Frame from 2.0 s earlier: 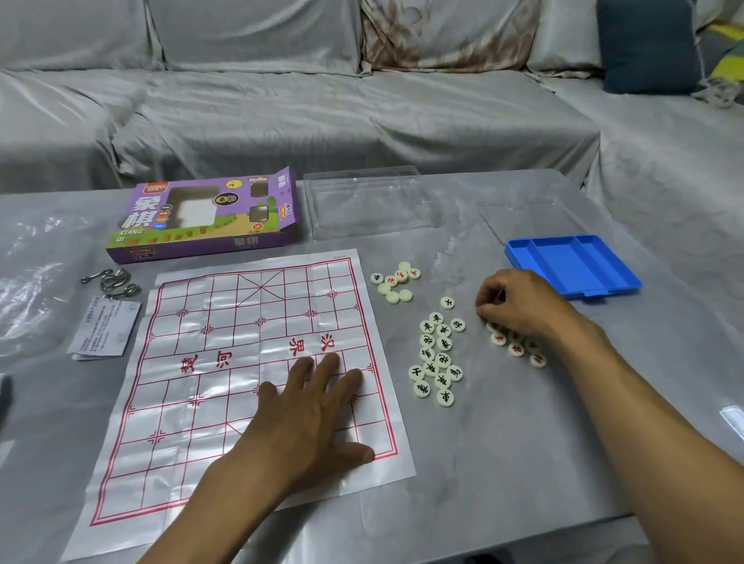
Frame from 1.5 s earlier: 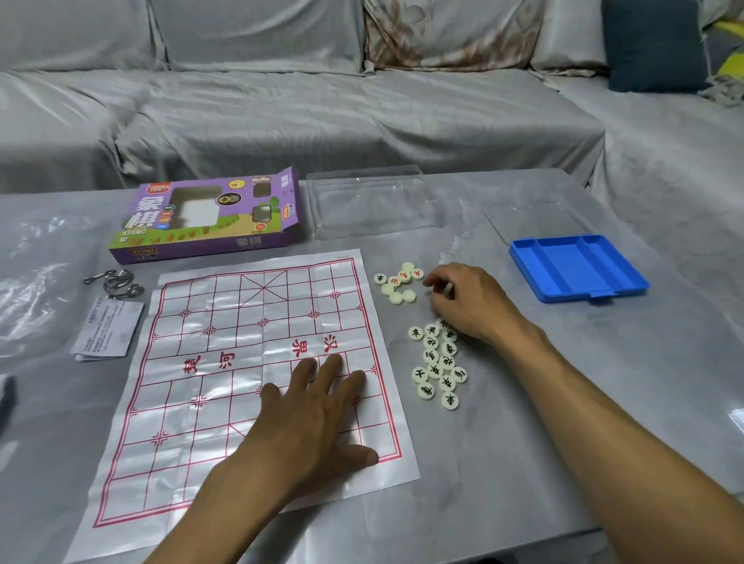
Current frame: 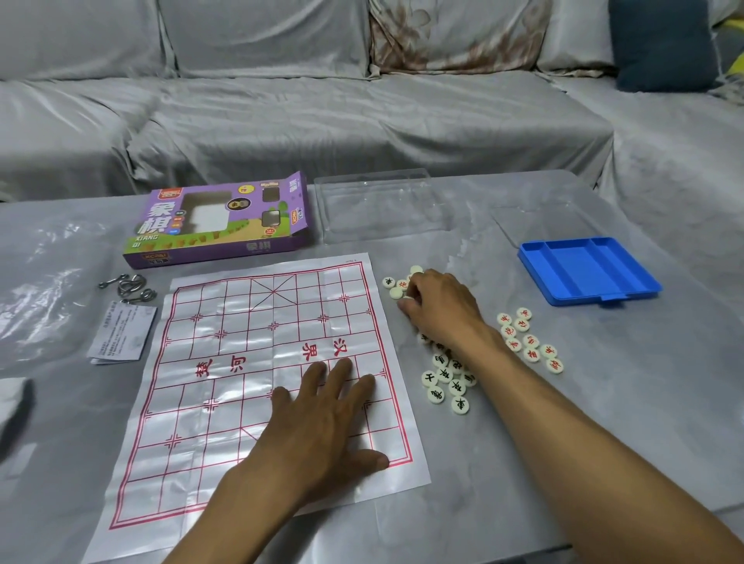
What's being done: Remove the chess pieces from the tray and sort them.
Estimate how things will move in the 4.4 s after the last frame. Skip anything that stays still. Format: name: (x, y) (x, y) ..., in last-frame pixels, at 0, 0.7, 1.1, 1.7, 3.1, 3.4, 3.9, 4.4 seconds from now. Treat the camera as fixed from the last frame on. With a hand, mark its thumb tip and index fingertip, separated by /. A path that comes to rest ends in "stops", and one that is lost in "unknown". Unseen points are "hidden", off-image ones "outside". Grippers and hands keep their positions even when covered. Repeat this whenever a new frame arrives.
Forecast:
red-marked chess piece: (395, 293) (395, 293) (395, 293) (403, 292) (416, 309) stops
red-marked chess piece: (413, 280) (413, 280) hidden hidden hidden (414, 284) (428, 294) (429, 295)
right hand: (402, 292)/(417, 301) (477, 306)/(478, 306) (421, 296)/(402, 271) (404, 294)/(405, 292) (425, 292)/(412, 281) (425, 292)/(412, 274) (434, 278)/(437, 283) (425, 288)/(407, 274)

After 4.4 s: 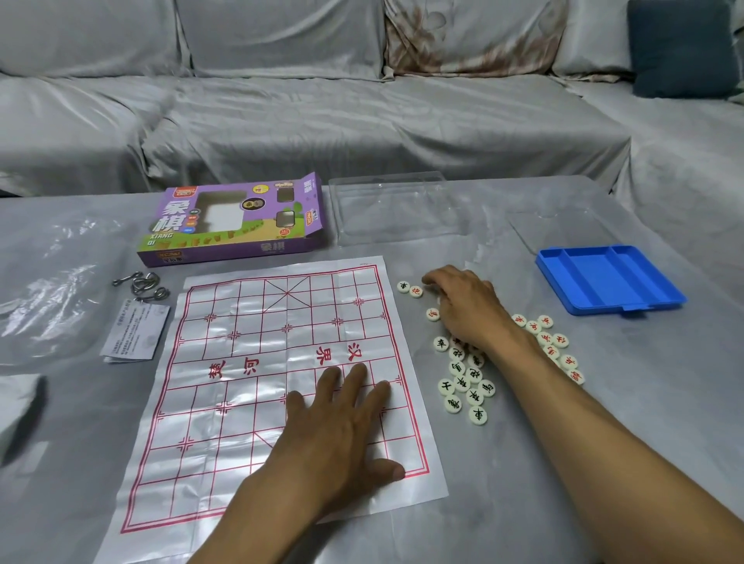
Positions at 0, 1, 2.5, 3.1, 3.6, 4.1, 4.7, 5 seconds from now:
red-marked chess piece: (416, 291) (416, 291) (416, 291) (418, 292) (436, 296) hidden hidden hidden
red-marked chess piece: (429, 280) (469, 307) hidden hidden hidden hidden hidden hidden
right hand: (442, 293)/(423, 279) (494, 300)/(468, 295) (462, 297)/(462, 296) (416, 308)/(414, 288) (442, 296)/(441, 295) (475, 306)/(468, 305) (484, 314)/(475, 306) (510, 309)/(497, 314)

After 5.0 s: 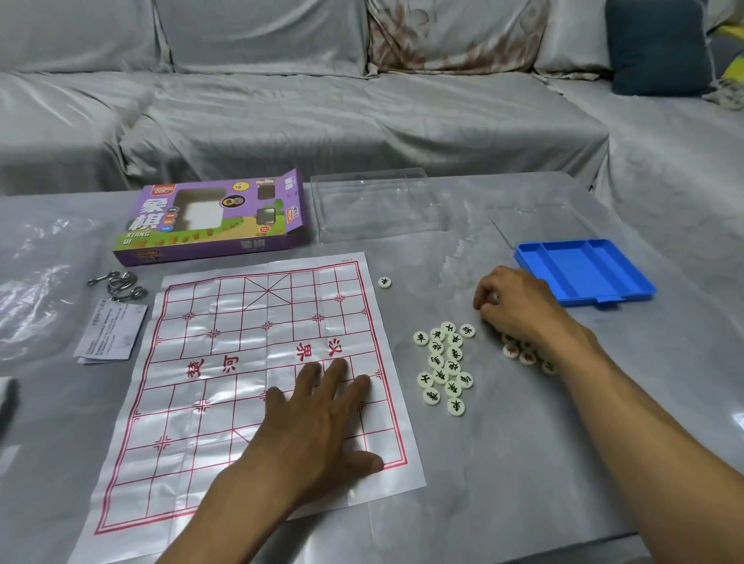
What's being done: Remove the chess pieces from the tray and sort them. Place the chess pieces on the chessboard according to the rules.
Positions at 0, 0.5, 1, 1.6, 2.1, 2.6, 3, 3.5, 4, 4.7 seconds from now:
black-marked chess piece: (456, 406) (456, 406) (456, 406) hidden hidden hidden (461, 360) (322, 435) stops
black-marked chess piece: hidden hidden hidden hidden hidden (431, 362) (431, 362) (431, 362) (432, 360) (336, 421)
black-marked chess piece: hidden hidden hidden hidden hidden hidden hidden (478, 365) (475, 358) (472, 350)
left hand: (386, 453)/(372, 373) (383, 452)/(370, 373) (385, 456)/(371, 377) (394, 464)/(372, 376) (382, 457)/(371, 377) (393, 479)/(370, 381) (368, 457)/(353, 370) (288, 467)/(290, 386) (273, 505)/(274, 400) (276, 489)/(276, 397)
right hand: (488, 302)/(475, 307) (389, 298)/(380, 295) (426, 318)/(438, 280) (401, 334)/(433, 292) (412, 327)/(435, 285) (458, 371)/(459, 352) (459, 354)/(462, 353) (318, 437)/(322, 431) (429, 348)/(435, 355) (489, 342)/(473, 332)

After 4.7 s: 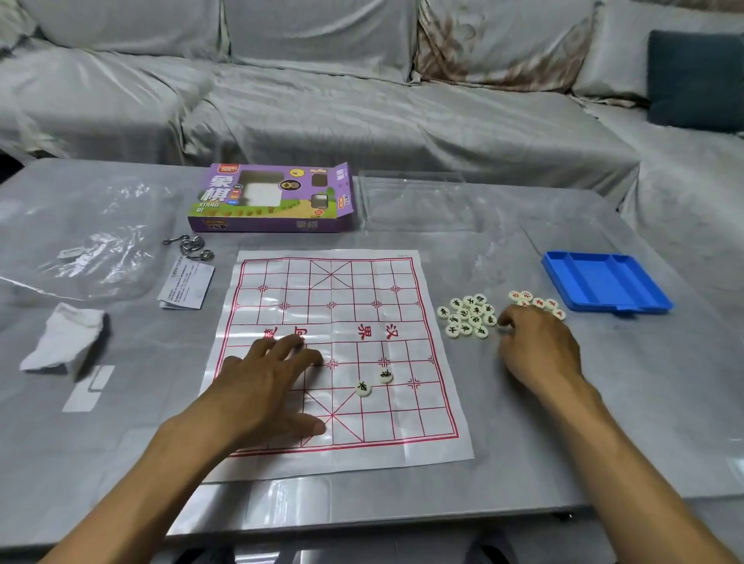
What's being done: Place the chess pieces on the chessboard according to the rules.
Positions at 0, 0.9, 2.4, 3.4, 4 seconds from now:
black-marked chess piece: (506, 329) (380, 389) stops
black-marked chess piece: (466, 329) (468, 329) (395, 369) stops
black-marked chess piece: (481, 331) hidden (483, 330) (409, 379) (409, 379)
black-marked chess piece: (452, 330) (452, 330) (452, 330) (458, 334) (413, 362)
right hand: (516, 330)/(502, 321) (472, 331)/(471, 322) (486, 335)/(487, 330) (456, 328)/(462, 320) (455, 320)/(449, 309)

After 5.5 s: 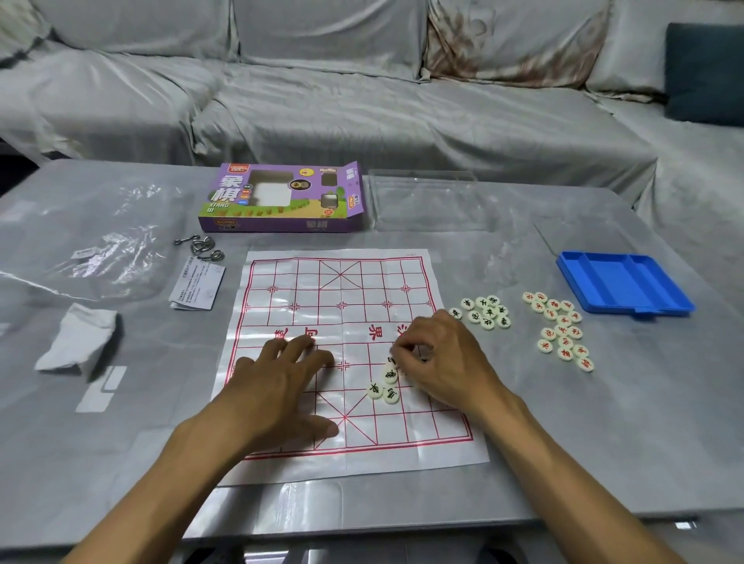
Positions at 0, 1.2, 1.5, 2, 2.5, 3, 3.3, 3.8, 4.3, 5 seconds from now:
black-marked chess piece: (399, 351) (363, 373) stops
black-marked chess piece: (488, 323) (488, 319) (485, 325) (401, 334) (367, 359) stops
black-marked chess piece: (503, 322) (503, 322) (503, 322) (503, 322) (500, 323) (416, 355) (408, 352) stops
black-marked chess piece: (474, 316) (474, 316) (474, 316) (474, 316) (474, 316) (474, 316) (465, 324) (432, 350) stops
black-marked chess piece: (467, 303) (467, 303) (467, 303) (467, 303) (467, 303) (467, 303) (467, 303) (468, 304) (468, 304) (405, 330)
right hand: (399, 346)/(395, 355) (483, 313)/(484, 311) (483, 321)/(486, 316) (391, 335)/(400, 329) (499, 322)/(498, 322) (402, 351)/(399, 356) (471, 315)/(460, 311) (459, 309)/(452, 307) (470, 318)/(469, 297) (407, 325)/(411, 325)

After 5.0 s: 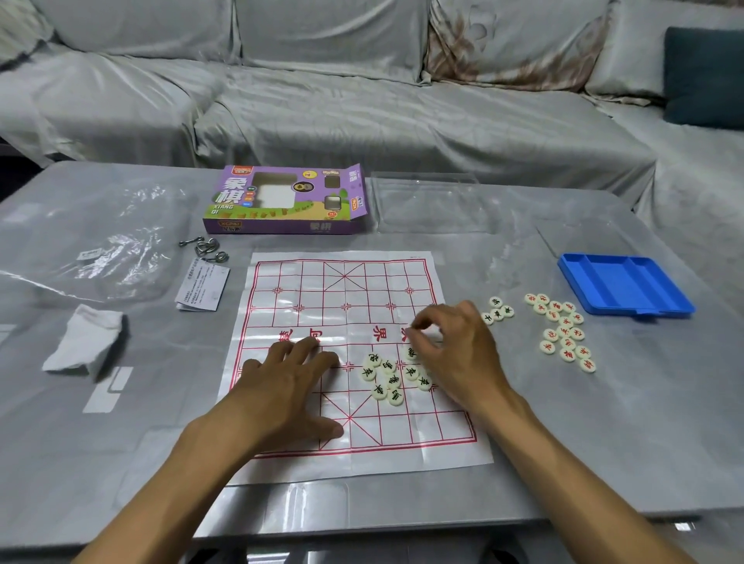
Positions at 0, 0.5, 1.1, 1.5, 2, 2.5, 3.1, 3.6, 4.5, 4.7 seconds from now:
black-marked chess piece: (409, 331) (404, 349) stops
black-marked chess piece: (488, 317) (485, 318) (453, 313) (393, 357) stops
black-marked chess piece: (499, 314) (499, 314) (499, 314) (499, 314) (440, 331) (404, 371) stops
black-marked chess piece: (495, 302) (495, 302) (495, 302) (495, 302) (495, 302) (490, 305) (423, 338) hidden hidden hidden
black-marked chess piece: (508, 310) (508, 310) (508, 310) (508, 310) (508, 310) (508, 310) (508, 310) (487, 320) hidden hidden
left hand: (345, 426)/(343, 355) (346, 426)/(344, 355) (346, 427)/(344, 356) (345, 426)/(343, 355) (345, 427)/(343, 356) (345, 426)/(343, 355) (346, 427)/(344, 356) (345, 425)/(343, 354) (355, 433)/(353, 358) (366, 444)/(364, 366)
right hand: (411, 326)/(415, 327) (487, 317)/(484, 309) (453, 312)/(455, 307) (417, 314)/(414, 308) (433, 328)/(436, 325) (489, 314)/(489, 295) (422, 337)/(419, 333) (492, 317)/(485, 317) (516, 322)/(516, 316) (573, 357)/(574, 337)

